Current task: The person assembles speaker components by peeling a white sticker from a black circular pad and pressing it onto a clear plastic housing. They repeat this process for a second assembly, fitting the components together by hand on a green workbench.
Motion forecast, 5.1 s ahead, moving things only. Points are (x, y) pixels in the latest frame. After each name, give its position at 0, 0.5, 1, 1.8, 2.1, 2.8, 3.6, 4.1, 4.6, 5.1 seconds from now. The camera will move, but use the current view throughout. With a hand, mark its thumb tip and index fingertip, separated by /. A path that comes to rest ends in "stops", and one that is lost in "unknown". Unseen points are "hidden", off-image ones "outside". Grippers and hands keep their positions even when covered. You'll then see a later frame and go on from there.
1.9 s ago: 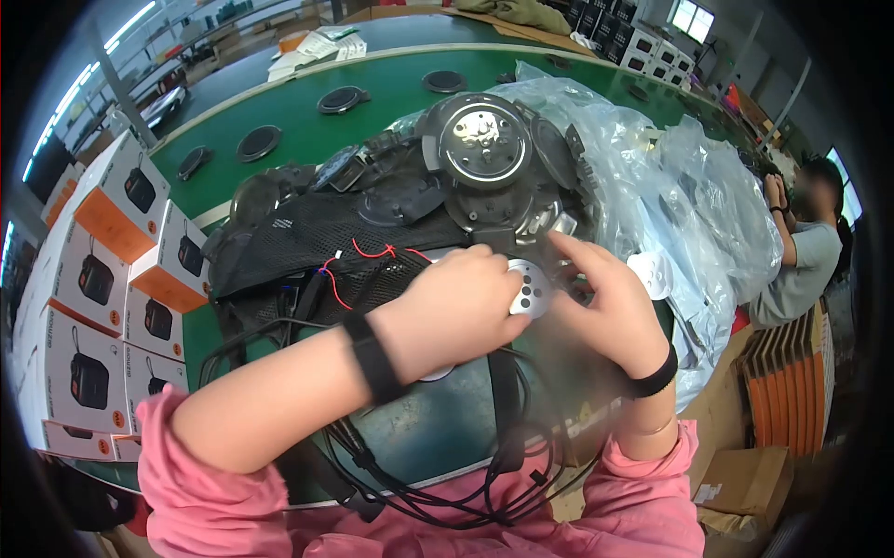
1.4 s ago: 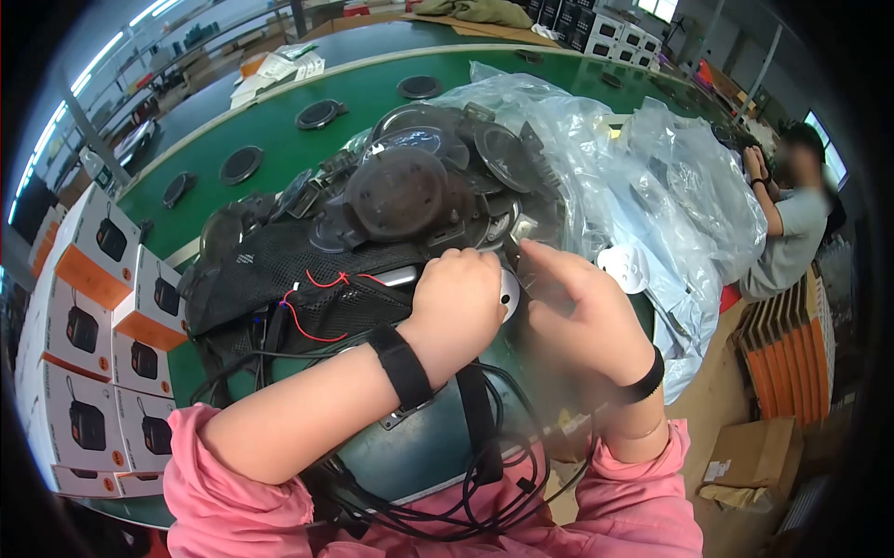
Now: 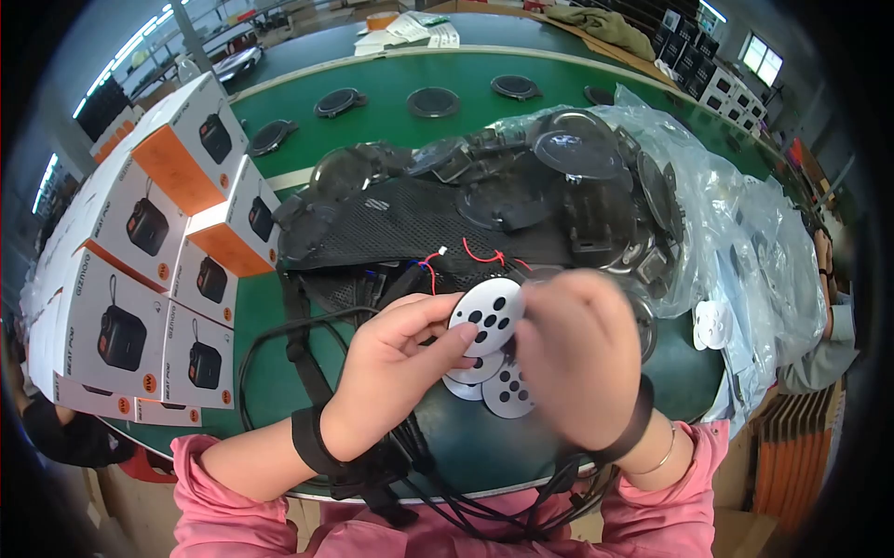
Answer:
black circular pad: (486, 317) (492, 308) (495, 317) (496, 321) (502, 328) (493, 316) (495, 324) (495, 355) (494, 349) (533, 381)
white perforated sticker backing: (486, 317) (490, 308) (493, 315) (494, 319) (500, 325) hidden hidden (589, 381) (717, 326) (708, 322)
left hand: (469, 337)/(476, 298) (475, 358)/(486, 344) (478, 367)/(485, 350) (479, 374)/(484, 360) (488, 384)/(493, 367) (480, 369)/(487, 353) (489, 383)/(493, 368) (444, 351)/(449, 357) (446, 344)/(460, 353) (493, 407)/(504, 391)
right hand: (530, 335)/(533, 297) (515, 354)/(513, 336) (511, 367)/(516, 351) (513, 371)/(520, 358) (512, 376)/(525, 369) (514, 365)/(511, 344) (517, 378)/(524, 363) (640, 385)/(639, 376) (738, 325)/(738, 324) (543, 450)/(560, 387)

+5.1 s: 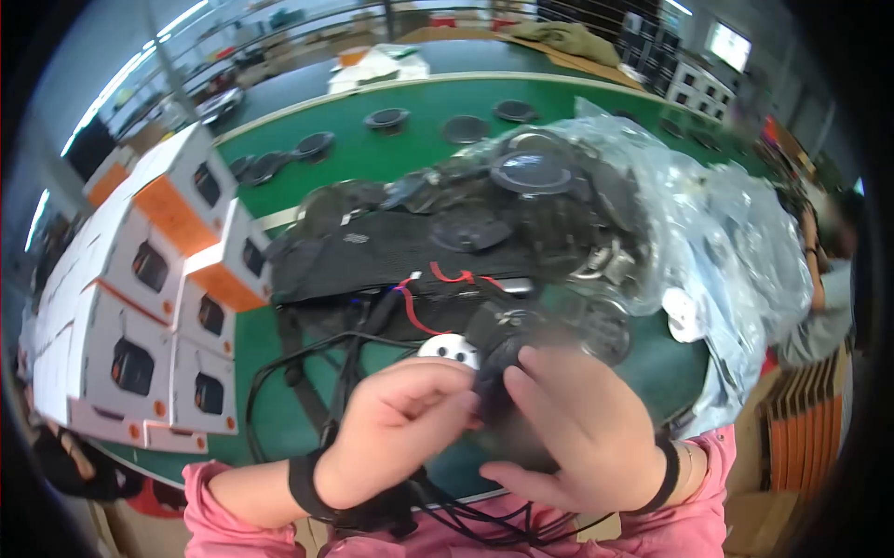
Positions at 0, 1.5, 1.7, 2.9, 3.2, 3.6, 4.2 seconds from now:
black circular pad: (499, 379) (584, 322) (550, 346) (486, 384) (477, 388) (472, 386) (470, 382)
smoky clear plastic housing: (514, 335) (501, 303) (489, 337) (461, 371) (463, 381) stops
left hand: (467, 407)/(476, 392) (428, 294)/(469, 313) (437, 298)/(464, 327) (463, 426)/(474, 357) (470, 412)/(476, 365) stops
right hand: (516, 442)/(517, 380) (608, 287)/(578, 266) (570, 311)/(541, 299) (544, 390)/(535, 370) (541, 398)/(539, 376) (538, 400)/(537, 377) (535, 399)/(533, 373)

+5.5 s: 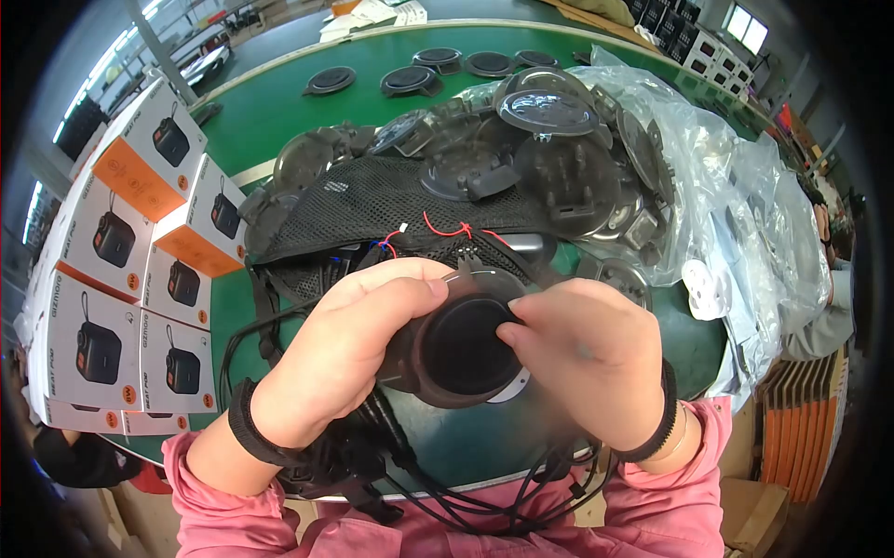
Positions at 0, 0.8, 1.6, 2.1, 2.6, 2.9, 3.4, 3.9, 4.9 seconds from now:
black circular pad: (469, 345) (467, 344) (331, 63) (300, 65) stops
smoky clear plastic housing: (461, 339) (462, 338) (330, 72) (300, 67) stops
black circular pad: hidden hidden (445, 337) (445, 337) (445, 337) (450, 333) (483, 327) (498, 355) (512, 366)
left hand: (431, 285)/(471, 287) (421, 272)/(462, 278) (287, 82)/(294, 89) (288, 95)/(288, 104) (420, 152)/(423, 138) (450, 368)/(439, 338) (436, 315)/(449, 303) (475, 343)/(488, 316) (489, 361)/(505, 331)
right hand: (518, 336)/(524, 313) (508, 329)/(502, 289) (547, 286)/(522, 248) (540, 301)/(515, 255) (542, 293)/(517, 254) (543, 286)/(517, 258) (521, 316)/(515, 307) (523, 353)/(505, 338) (527, 374)/(528, 362)

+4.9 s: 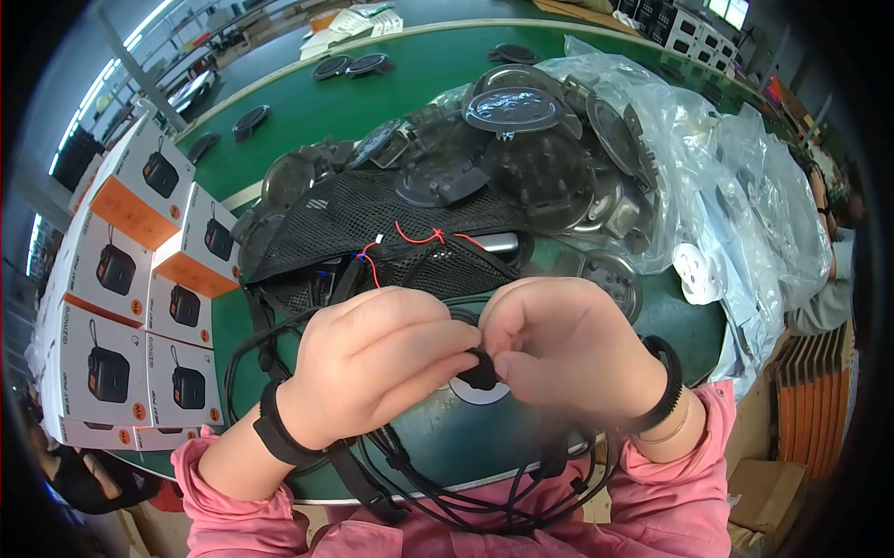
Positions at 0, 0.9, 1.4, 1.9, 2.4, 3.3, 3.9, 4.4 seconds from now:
black circular pad: (476, 365) (471, 283) (484, 294) (481, 283) (487, 292) (483, 274) stops
left hand: (458, 362)/(465, 332) (452, 332)/(466, 289) (452, 339)/(478, 295) (448, 337)/(476, 286) (444, 353)/(481, 295) (456, 340)/(484, 285) (455, 335)/(480, 280) (454, 333)/(478, 280)
right hand: (493, 373)/(493, 361) (495, 323)/(490, 307) (494, 338)/(487, 317) (491, 333)/(485, 317) (494, 344)/(494, 328) (496, 330)/(488, 309) (490, 329)/(484, 300) (497, 313)/(485, 300)

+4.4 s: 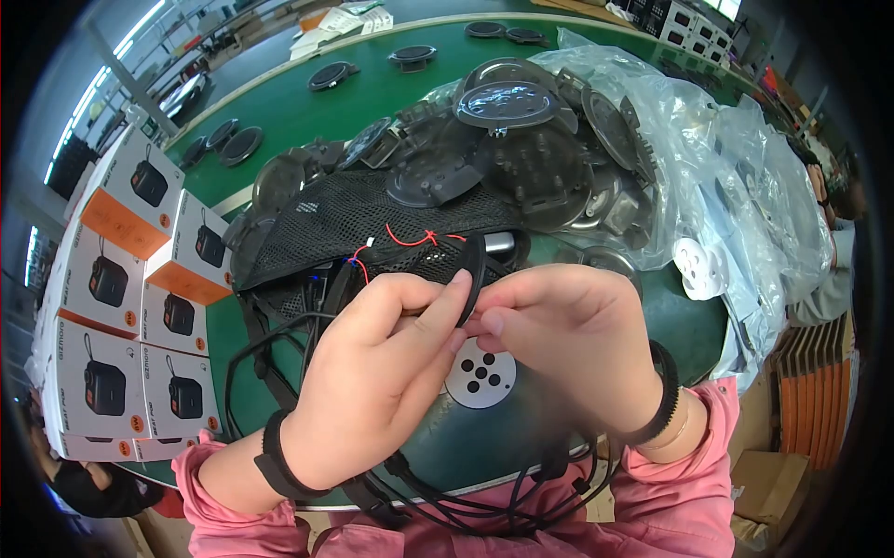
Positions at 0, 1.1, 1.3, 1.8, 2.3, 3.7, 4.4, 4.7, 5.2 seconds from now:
black circular pad: (469, 279) (481, 296) (492, 300) (457, 307) (473, 309) (474, 316) (530, 337) (508, 368) (457, 408)
white perforated sticker backing: hidden hidden (501, 315) (521, 322) (717, 269) (698, 264) stops
smoky clear plastic housing: (251, 250) (251, 250) (251, 250) hidden hidden (245, 245) (253, 252) (349, 300) (389, 351)
left hand: (448, 341)/(471, 285) (444, 359)/(487, 305) (455, 366)/(487, 309) (405, 309)/(436, 278) (404, 310)/(438, 283) (247, 272)/(254, 235) (205, 228)/(257, 178) (314, 330)/(335, 218) (395, 338)/(399, 238)
right hand: (491, 319)/(480, 306) (495, 344)/(494, 332) (499, 344)/(498, 332) (555, 322)/(534, 325) (733, 253)/(730, 255) (509, 259)/(468, 238) (569, 305)/(508, 243) (557, 333)/(536, 286) (479, 381)/(454, 366)

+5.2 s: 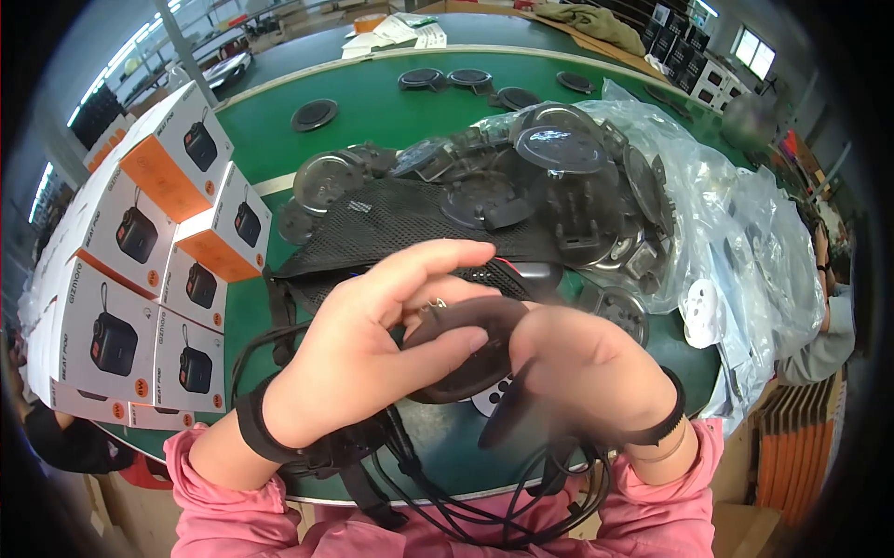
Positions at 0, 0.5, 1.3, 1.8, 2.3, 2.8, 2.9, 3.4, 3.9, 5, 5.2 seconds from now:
black circular pad: (511, 405) (519, 390) (499, 390) (488, 386) (487, 383) (495, 370) (494, 366) (486, 349) (480, 355) (490, 355) (495, 350)
smoky clear plastic housing: (461, 349) (489, 290) (479, 343) (479, 368) (485, 366) (488, 359) (487, 356) (485, 337) (475, 346) (485, 349) (487, 344)
left hand: (460, 339)/(476, 252) (441, 331)/(444, 289) (452, 417)/(484, 340) (473, 408)/(498, 362) (480, 409)/(491, 366) (477, 399)/(482, 358) (477, 391)/(478, 355) (468, 328)/(483, 315) (452, 315)/(481, 307) (453, 305)/(486, 295) (445, 297)/(482, 291)
right hand: (532, 383)/(514, 368) (564, 392)/(569, 381) (557, 397)/(568, 376) (556, 403)/(565, 384) (563, 401)/(563, 380) (558, 391)/(551, 372) (552, 387)/(547, 367) (529, 347)/(536, 328) (526, 345)/(531, 328) (532, 339)/(548, 309) (565, 297)/(565, 265)

